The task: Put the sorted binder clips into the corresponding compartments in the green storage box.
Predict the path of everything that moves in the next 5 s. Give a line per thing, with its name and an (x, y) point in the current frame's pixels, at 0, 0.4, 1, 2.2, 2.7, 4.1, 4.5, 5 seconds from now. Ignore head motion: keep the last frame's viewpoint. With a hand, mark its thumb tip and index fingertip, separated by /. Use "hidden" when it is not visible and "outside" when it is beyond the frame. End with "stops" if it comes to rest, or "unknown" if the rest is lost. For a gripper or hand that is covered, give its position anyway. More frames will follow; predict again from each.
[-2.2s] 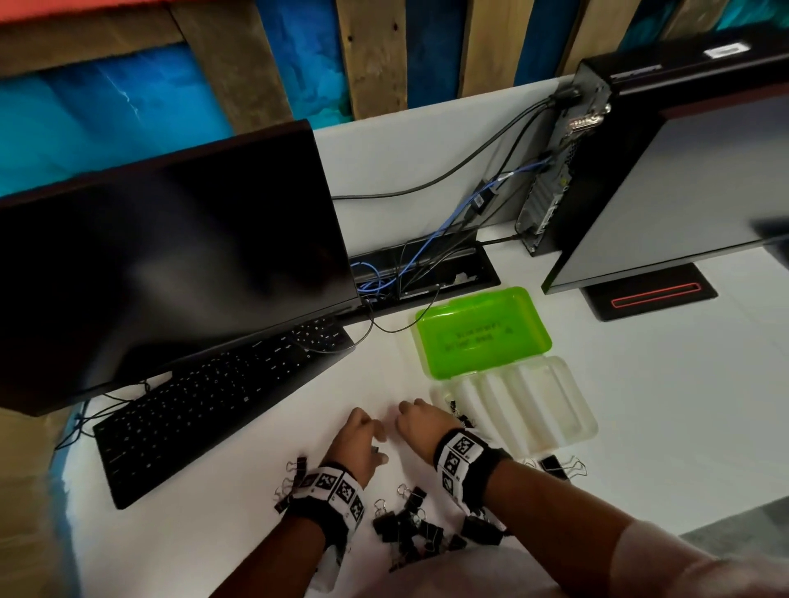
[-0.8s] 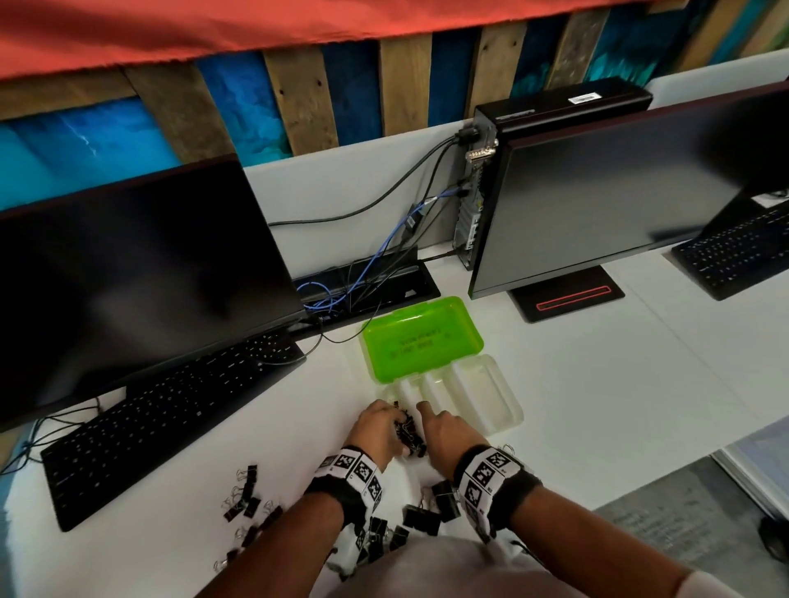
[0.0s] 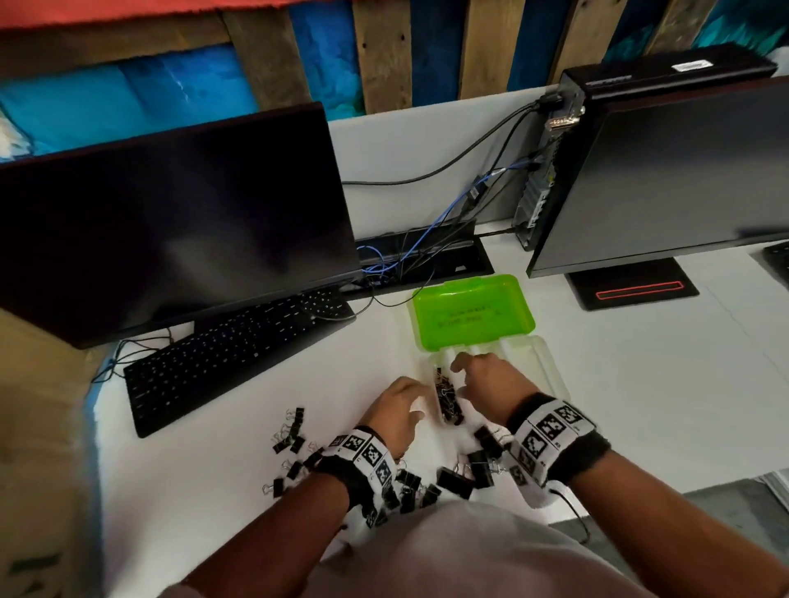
bunch of medium black binder clips: (404, 496) (392, 475) (390, 466) (447, 378) (462, 367) (469, 377) (467, 379) (463, 381)
left hand: (416, 410)/(430, 389) (381, 542)/(384, 443) (378, 497)/(372, 479) (463, 401)/(456, 376) (493, 369)/(482, 352) (461, 375)/(471, 347) (464, 374)/(468, 360) (459, 384)/(469, 367)
right hand: (462, 388)/(454, 368) (431, 535)/(385, 471) (411, 490)/(406, 483) (477, 376)/(477, 369) (492, 397)/(480, 378) (487, 383)/(486, 353) (486, 388)/(470, 355) (472, 395)/(477, 360)

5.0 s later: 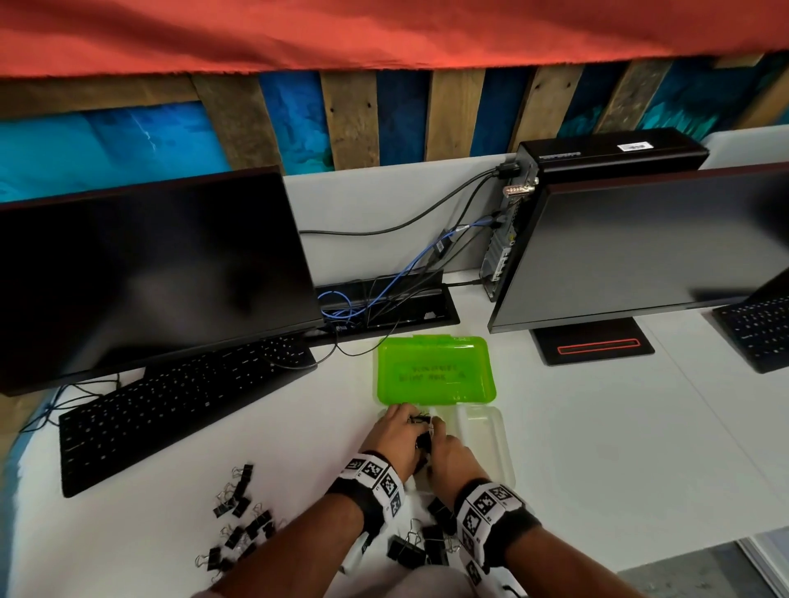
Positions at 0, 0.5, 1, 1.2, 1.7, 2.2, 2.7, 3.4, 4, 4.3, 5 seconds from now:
bunch of medium black binder clips: (423, 438) (424, 440) (417, 464) (412, 467) (404, 463) (395, 459) stops
bunch of small black binder clips: (238, 520) (238, 520) (238, 520) (238, 520) (238, 520) (238, 520) (238, 520) (238, 520) (238, 520) (259, 526) (265, 522)
left hand: (417, 442)/(429, 424) (418, 446)/(423, 416) (410, 459)/(418, 448) (406, 442)/(410, 439) (409, 440)/(408, 442) (350, 451)/(358, 439) (380, 446)/(372, 433) (379, 450)/(373, 424) (298, 520)/(311, 480) (271, 567)/(245, 482) (277, 554)/(243, 487)
right hand: (429, 457)/(436, 417) (421, 454)/(425, 424) (422, 472)/(425, 426) (418, 472)/(420, 424) (408, 478)/(420, 421) (412, 476)/(415, 424) (403, 481)/(414, 423) (403, 469)/(416, 415) (365, 539)/(361, 535) (362, 529)/(353, 529) (416, 464)/(398, 451)

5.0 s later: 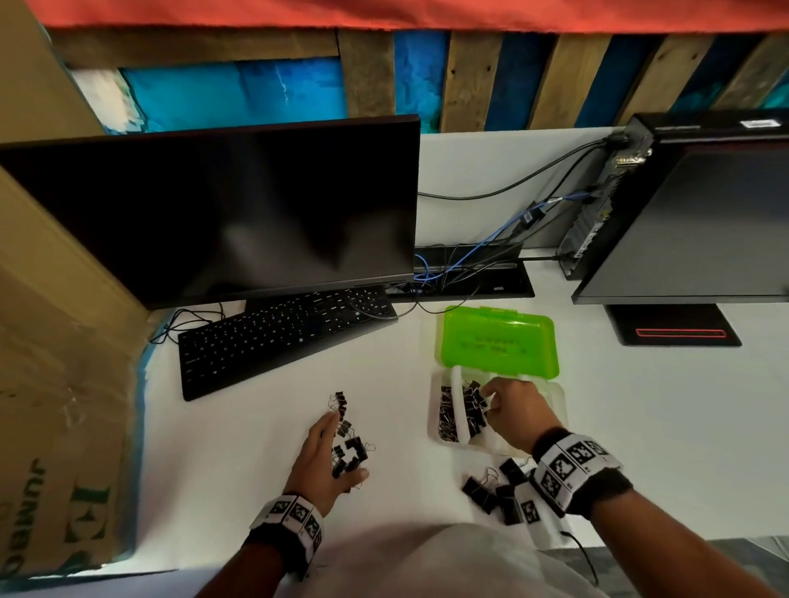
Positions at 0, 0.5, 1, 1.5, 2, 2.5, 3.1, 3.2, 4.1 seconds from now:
bunch of small black binder clips: (346, 449) (341, 453) (339, 463) (337, 473) (371, 451) (359, 455) (370, 463) (370, 462) (400, 437)
left hand: (367, 470)/(338, 411) (356, 510)/(316, 424) (325, 488)/(325, 467) (339, 526)/(308, 439) (388, 485)/(366, 403) (366, 502)/(358, 415) (372, 490)/(373, 446) (372, 483)/(372, 453) (403, 412)/(408, 404)
right hand: (501, 410)/(482, 397) (398, 462)/(381, 432) (374, 452)/(361, 447) (369, 450)/(367, 448) (471, 434)/(471, 417) (404, 480)/(370, 444) (398, 467)/(386, 461) (401, 465)/(391, 462) (453, 402)/(444, 398)

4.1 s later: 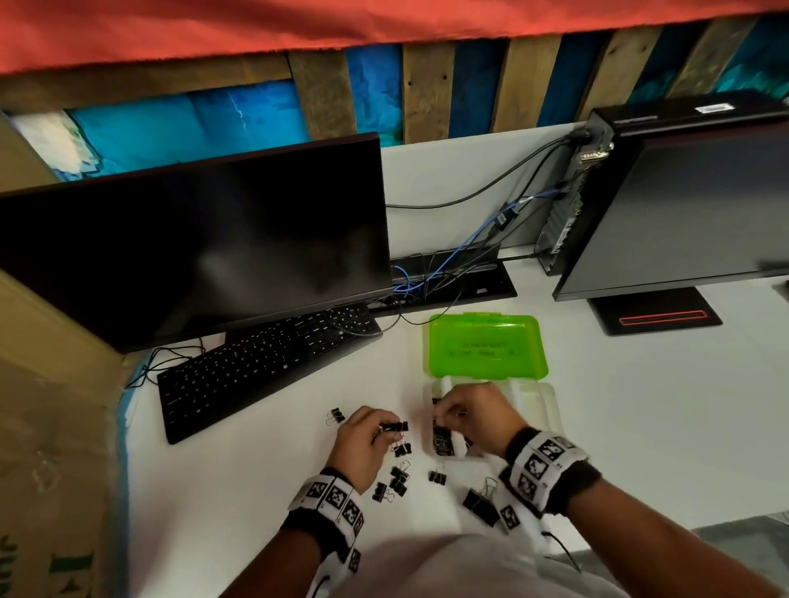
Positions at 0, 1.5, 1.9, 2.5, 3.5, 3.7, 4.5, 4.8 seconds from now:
bunch of small black binder clips: (394, 459) (396, 472) (390, 478) (362, 471) (413, 433) (459, 406) (509, 416) (509, 416)
left hand: (395, 432)/(399, 424) (378, 432)/(366, 400) (397, 530)/(394, 430) (382, 493)/(368, 464) (405, 436)/(411, 433) (458, 403)/(464, 402) (395, 396)/(416, 381) (373, 452)/(388, 444)
right hand: (444, 417)/(435, 414) (446, 452)/(421, 446) (427, 482)/(398, 461) (408, 482)/(406, 487) (510, 397)/(500, 392) (520, 404)/(504, 393) (492, 428)/(472, 427) (443, 487)/(418, 484)

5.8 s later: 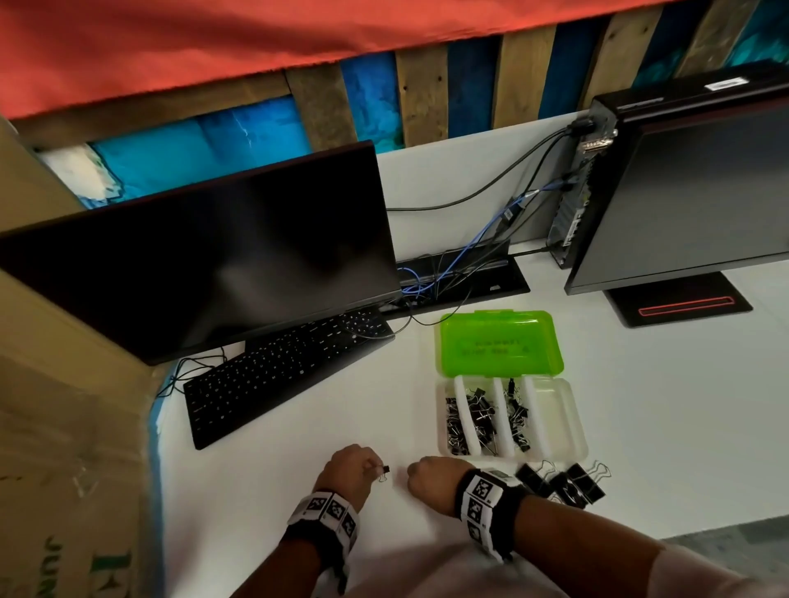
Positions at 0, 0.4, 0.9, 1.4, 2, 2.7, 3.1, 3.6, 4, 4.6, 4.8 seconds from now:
large black binder clip: (584, 483) (584, 483) (584, 483) (584, 483) (593, 490) (603, 498) (597, 433) (564, 400) (606, 389) stops
large black binder clip: (498, 507) (498, 507) (498, 507) (498, 507) (515, 512) (501, 512) (491, 507) (490, 519) (474, 506) (498, 482) (506, 483)
left hand: (380, 467)/(383, 472) (453, 392)/(451, 393) (532, 389)/(515, 385) (553, 498)/(548, 480) (517, 509)/(524, 493) (500, 508)/(503, 494) (491, 495)/(494, 493) (493, 510)/(519, 505) (488, 483)/(495, 490) (516, 456)/(520, 456) (522, 460)/(526, 461)
right hand: (430, 476)/(430, 483) (502, 407)/(484, 410) (535, 431)/(525, 423) (566, 464)/(550, 444) (583, 480)/(556, 461) (592, 499)/(573, 491) (589, 428)/(579, 422) (558, 403)/(544, 399) (516, 463)/(507, 436) (545, 458)/(526, 452) (541, 481)/(537, 462)

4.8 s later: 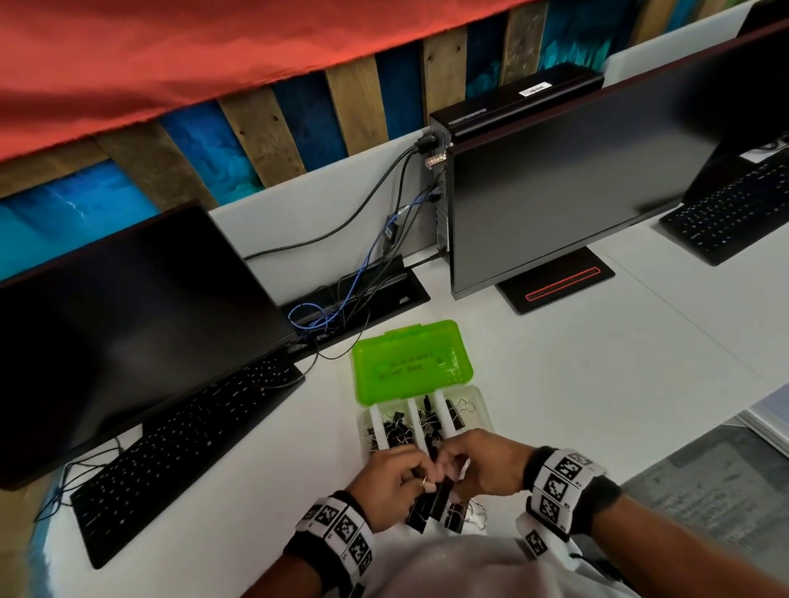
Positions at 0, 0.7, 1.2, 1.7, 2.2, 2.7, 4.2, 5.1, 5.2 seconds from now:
large black binder clip: (422, 509) (467, 432) (460, 433) (459, 440) (472, 443) (466, 436) (474, 447) stops
large black binder clip: (441, 497) (482, 409) (476, 416) (475, 410) (490, 411) (491, 417) (493, 425) (474, 424) (477, 420)
large black binder clip: (455, 518) (455, 518) (455, 518) (455, 518) (455, 518) (455, 518) (455, 518) (486, 493) (485, 494)
left hand: (429, 483)/(432, 484) (461, 423)/(467, 423) (460, 435)/(462, 432) (463, 451)/(460, 415) (469, 448)/(473, 431) (478, 446)/(473, 403) (452, 454)/(465, 424) (457, 503)/(472, 505) (464, 505)/(470, 508)
right hand: (450, 499)/(441, 482) (498, 401)/(489, 397) (480, 417)/(473, 409) (481, 419)/(472, 404) (484, 420)/(481, 407) (480, 434)/(482, 423) (493, 415)/(481, 402) (475, 407)/(463, 398) (483, 408)/(471, 399)

